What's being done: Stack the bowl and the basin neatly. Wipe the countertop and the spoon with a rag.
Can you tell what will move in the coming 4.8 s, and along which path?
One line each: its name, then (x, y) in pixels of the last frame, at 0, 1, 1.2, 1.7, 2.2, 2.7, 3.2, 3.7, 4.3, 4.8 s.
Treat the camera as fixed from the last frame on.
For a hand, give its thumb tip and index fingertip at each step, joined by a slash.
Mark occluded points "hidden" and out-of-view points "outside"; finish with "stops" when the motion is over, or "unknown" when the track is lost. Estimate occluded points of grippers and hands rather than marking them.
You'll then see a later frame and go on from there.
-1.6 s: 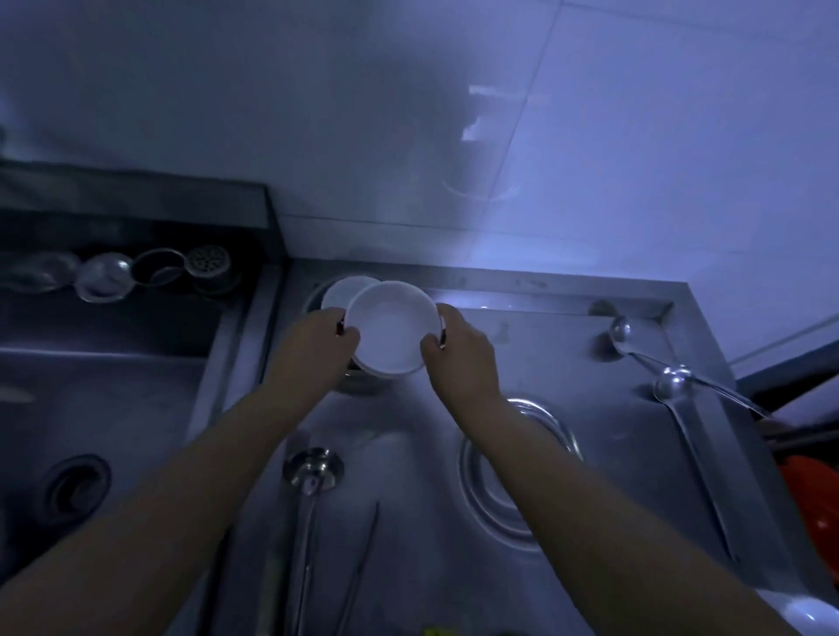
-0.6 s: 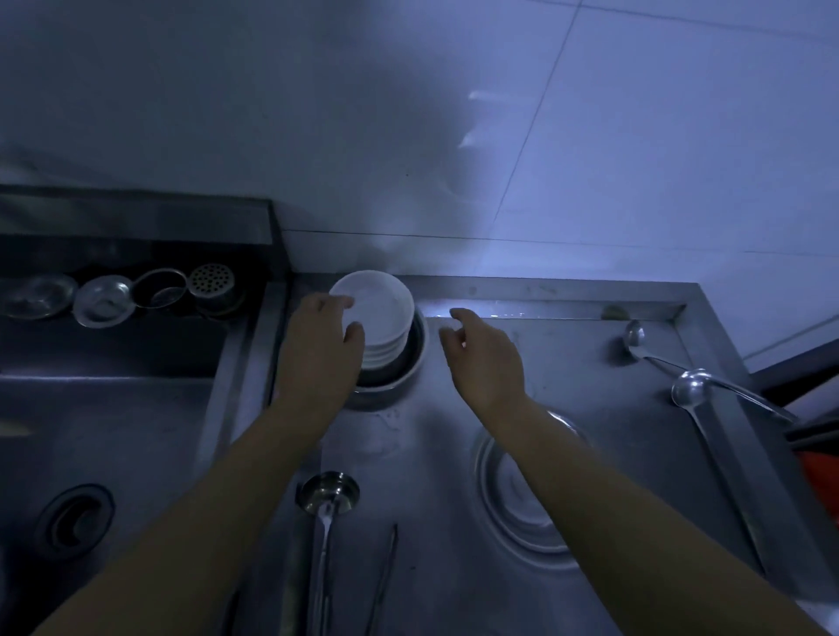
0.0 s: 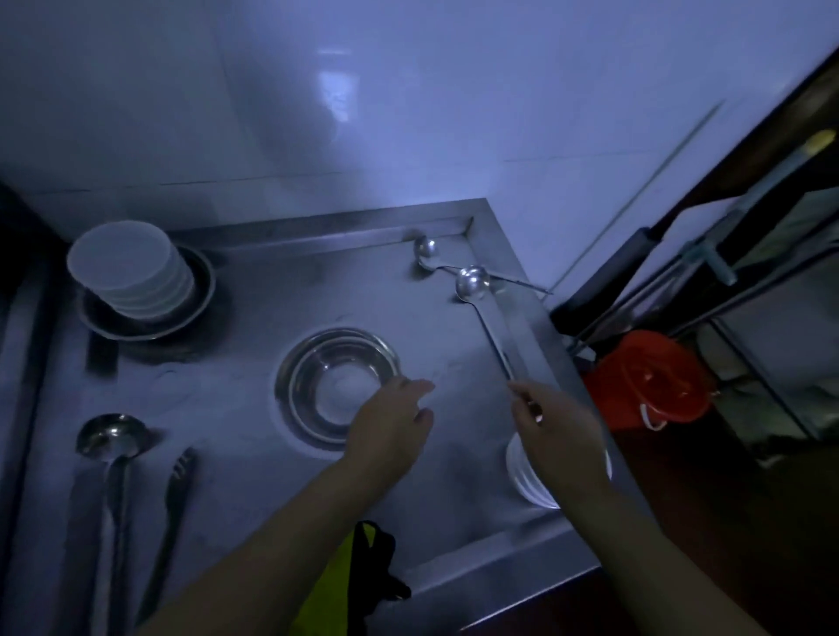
white bowls: (535, 469) (543, 448) (487, 410) (192, 263) (92, 219) stops
yellow rag with black trim: (343, 580) (343, 580) (343, 580) (343, 580) (343, 580) (343, 580) (343, 580) (338, 580) (355, 508) (385, 440)
left hand: (426, 405)/(430, 381) (523, 453)/(516, 437) (468, 422)/(458, 409) (143, 278)/(146, 272) (29, 224)/(46, 238) (32, 222)/(43, 230) (140, 405)/(118, 383) (292, 576)/(296, 523) (321, 554)/(319, 520) (269, 489)/(275, 488)
right hand: (520, 401)/(510, 385) (576, 452)/(572, 451) (525, 415)/(518, 416) (235, 256)/(235, 264) (125, 208)/(127, 221) (104, 199)/(120, 221) (289, 363)/(289, 357) (341, 554)/(348, 556) (374, 475)/(372, 480) (498, 363)/(494, 364)

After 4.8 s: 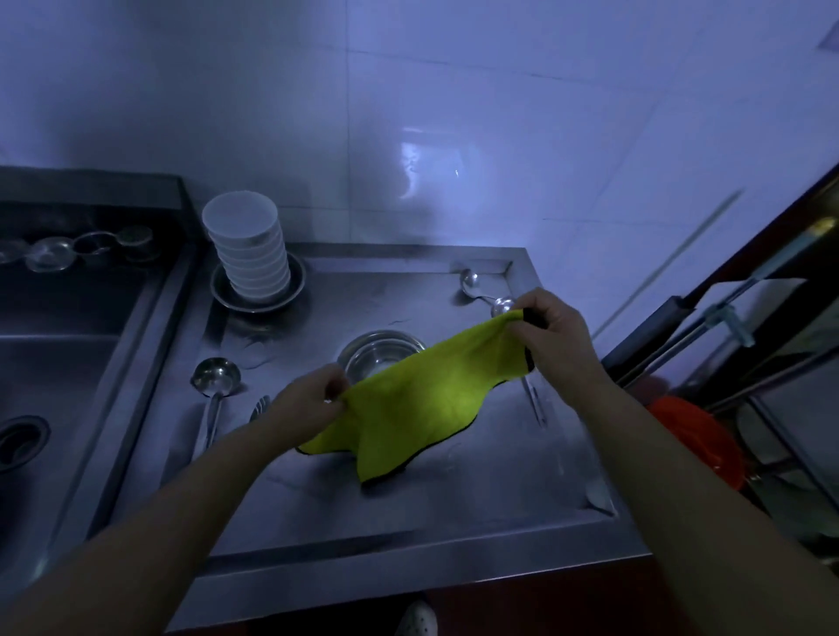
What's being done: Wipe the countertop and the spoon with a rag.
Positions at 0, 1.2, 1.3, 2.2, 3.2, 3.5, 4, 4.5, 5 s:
yellow rag with black trim: (422, 396) (420, 485) (418, 476) (400, 478) (310, 381) (329, 428) (453, 466) (460, 357) (390, 309)
left hand: (337, 406)/(346, 397) (328, 464)/(334, 454) (322, 461)/(331, 450) (302, 498)/(295, 484) (249, 477)/(249, 457) (247, 495)/(248, 474) (343, 471)/(344, 444) (372, 398)/(368, 398) (371, 399)/(366, 405)
right hand: (513, 328)/(509, 324) (508, 452)/(504, 448) (506, 438)/(504, 433) (486, 443)/(495, 439) (292, 402)/(287, 374) (297, 455)/(293, 421) (424, 490)/(419, 451) (436, 373)/(432, 346) (370, 324)/(362, 301)

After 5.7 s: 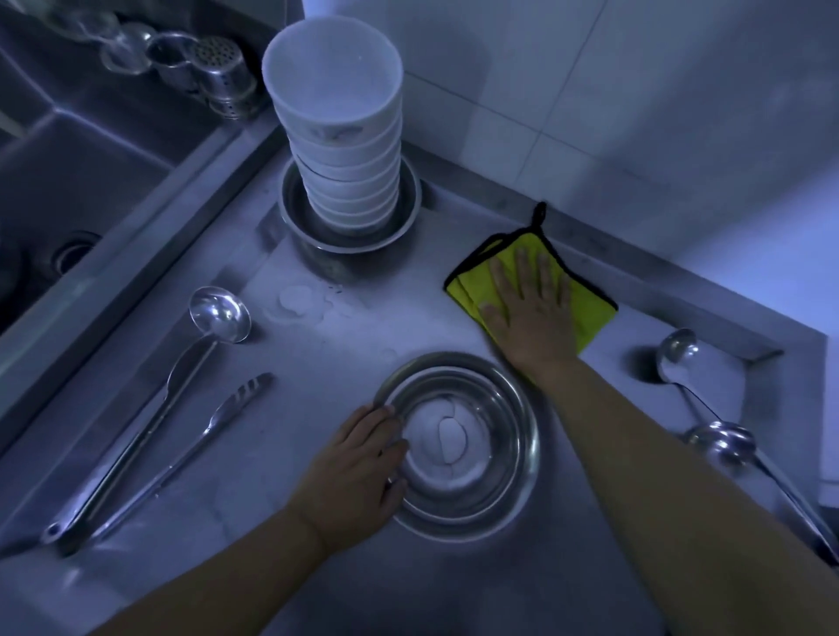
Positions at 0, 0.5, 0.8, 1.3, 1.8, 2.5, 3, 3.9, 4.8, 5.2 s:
yellow rag with black trim: (530, 291) (547, 332) (562, 343) (521, 310) (461, 242) (578, 284) (510, 260) (577, 440) outside outside
left hand: (399, 481)/(403, 451) (425, 446)/(438, 410) (485, 382)/(505, 345) (465, 288)/(456, 240) (418, 344)/(409, 319) (428, 357)/(411, 334) (430, 357)/(412, 329) (427, 372)/(420, 351) (454, 624)/(476, 566) outside/(514, 630)
right hand: (484, 303)/(498, 261) (546, 410)/(544, 379) (579, 404)/(569, 391) (603, 272)/(602, 247) (435, 258)/(457, 207) (549, 301)/(569, 244) (469, 276)/(486, 229) (527, 451)/(563, 394) outside outside

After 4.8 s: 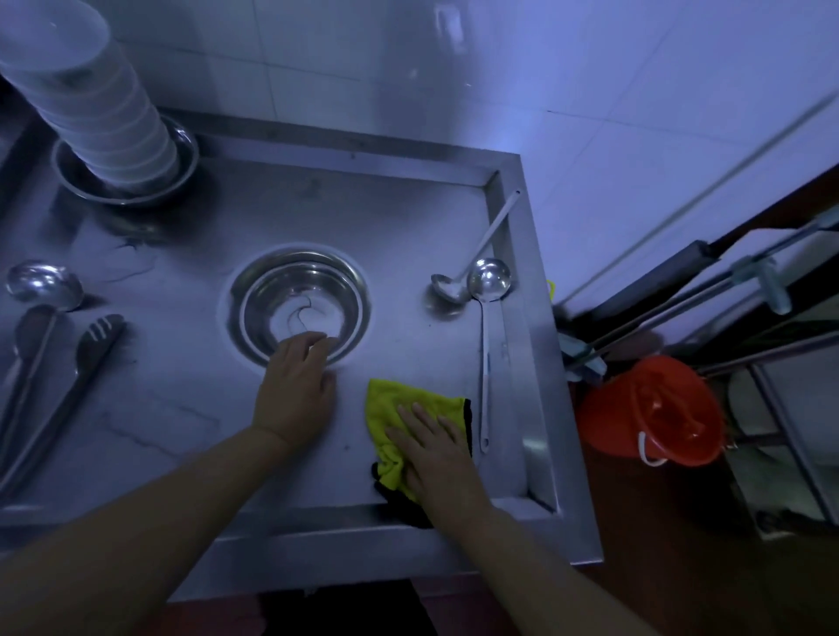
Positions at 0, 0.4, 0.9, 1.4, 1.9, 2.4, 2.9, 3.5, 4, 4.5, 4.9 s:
yellow rag with black trim: (417, 439) (492, 501) (500, 465) (495, 381) (490, 363) (492, 375) (484, 395) (432, 311) (352, 195) (465, 194) (475, 261)
small steel ladle: (469, 262) (469, 262) (469, 262) (413, 190) (356, 230) (364, 247) (390, 267) (311, 189) (274, 189) (355, 184) (366, 231)
long steel ladle: (486, 328) (486, 328) (477, 321) (418, 279) (413, 266) (405, 252) (391, 267) (304, 210) (281, 184) (360, 184) (371, 225)
left hand: (320, 381)/(328, 350) (355, 407)/(367, 374) (477, 317)/(497, 295) (424, 271)/(432, 256) (406, 258)/(412, 257) (443, 280)/(450, 258) (393, 282)/(393, 260) (321, 195)/(319, 193) (272, 189)/(266, 195) (353, 191)/(347, 197) (362, 234)/(359, 243)
right hand: (407, 479)/(387, 437) (498, 538)/(471, 503) (510, 484)/(485, 469) (497, 409)/(475, 372) (479, 394)/(469, 342) (476, 406)/(471, 354) (459, 439)/(462, 376) (390, 336)/(393, 287) (323, 217)/(305, 183) (433, 212)/(430, 172) (439, 277)/(445, 236)

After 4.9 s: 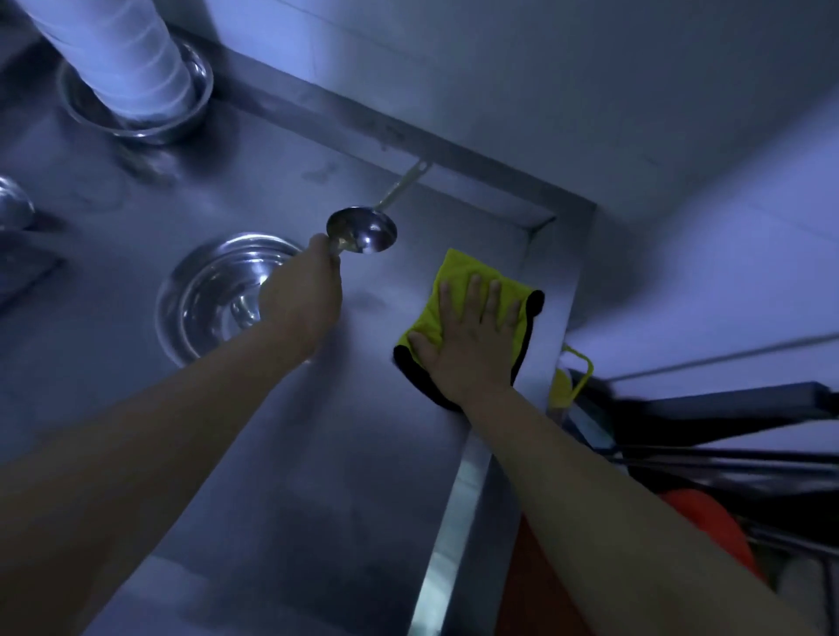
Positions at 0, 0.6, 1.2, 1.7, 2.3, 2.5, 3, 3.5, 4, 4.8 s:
yellow rag with black trim: (469, 325) (264, 525) outside (486, 474) (538, 298) (542, 303) (486, 459) (156, 527) (79, 375) (155, 195)
small steel ladle: (328, 249) (106, 379) (246, 432) (348, 381) (415, 327) (409, 329) (377, 363) stops
long steel ladle: (341, 244) (122, 375) (261, 432) (355, 392) (421, 347) (426, 351) (407, 374) stops
large steel ladle: (10, 207) (10, 207) (10, 207) (10, 207) (10, 207) (10, 207) (10, 207) (10, 207) (17, 248) (28, 257)
steel tongs: (26, 278) (26, 278) (26, 278) (26, 278) (26, 278) (26, 278) (26, 278) (26, 278) (41, 314) (44, 310)
left hand: (325, 252)/(323, 259) (107, 386)/(105, 389) (247, 437)/(239, 453) (348, 390)/(340, 399) (420, 339)/(406, 332) (425, 342)/(402, 339) (283, 377)/(276, 352) outside outside outside
right hand: (413, 330)/(447, 281) (193, 548)/(220, 472) outside (438, 487)/(458, 430) (498, 301)/(512, 264) (507, 305)/(512, 270) (455, 488)/(455, 444) (105, 536)/(151, 460) (1, 407)/(72, 349) (99, 220)/(138, 157)

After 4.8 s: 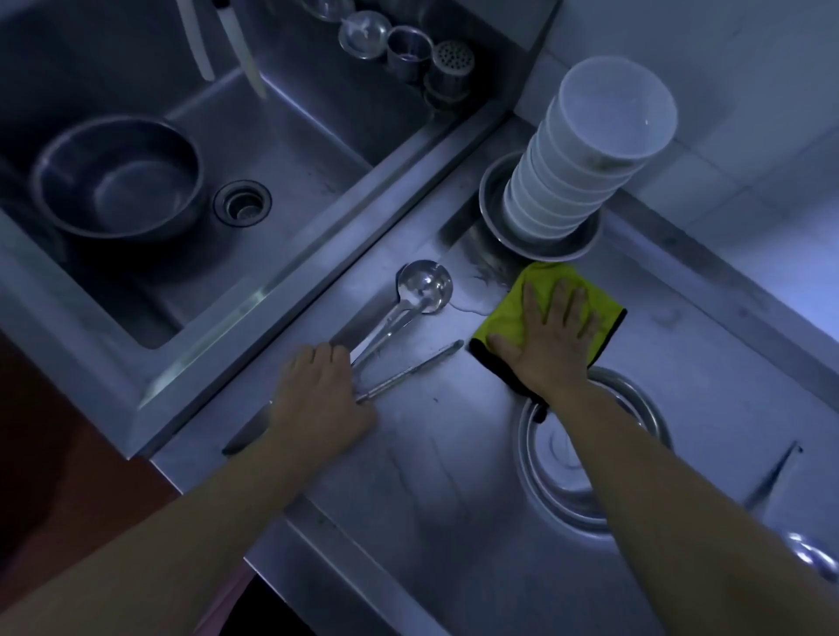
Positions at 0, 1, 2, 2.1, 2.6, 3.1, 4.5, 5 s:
yellow rag with black trim: (548, 328) (426, 248) (237, 437) (242, 460) (348, 435) (461, 312) outside (294, 530)
large steel ladle: (387, 328) (234, 184) (166, 216) (180, 211) (279, 215) (330, 211) (384, 280) (283, 240)
steel tongs: (391, 380) (276, 247) (209, 288) (224, 281) (313, 278) (365, 272) (400, 359) (314, 320)
left hand: (356, 410)/(337, 387) (213, 286)/(181, 271) (114, 345)/(73, 328) (127, 345)/(86, 328) (237, 330)/(206, 312) (323, 312)/(293, 299) (325, 434)/(296, 401) (217, 398)/(183, 371)
right hand: (490, 334)/(532, 283) (382, 241)/(427, 204) (169, 455)/(226, 385) (178, 487)/(220, 408) (295, 460)/(313, 395) (409, 322)/(441, 274) (457, 634)/(510, 587) (220, 534)/(267, 473)

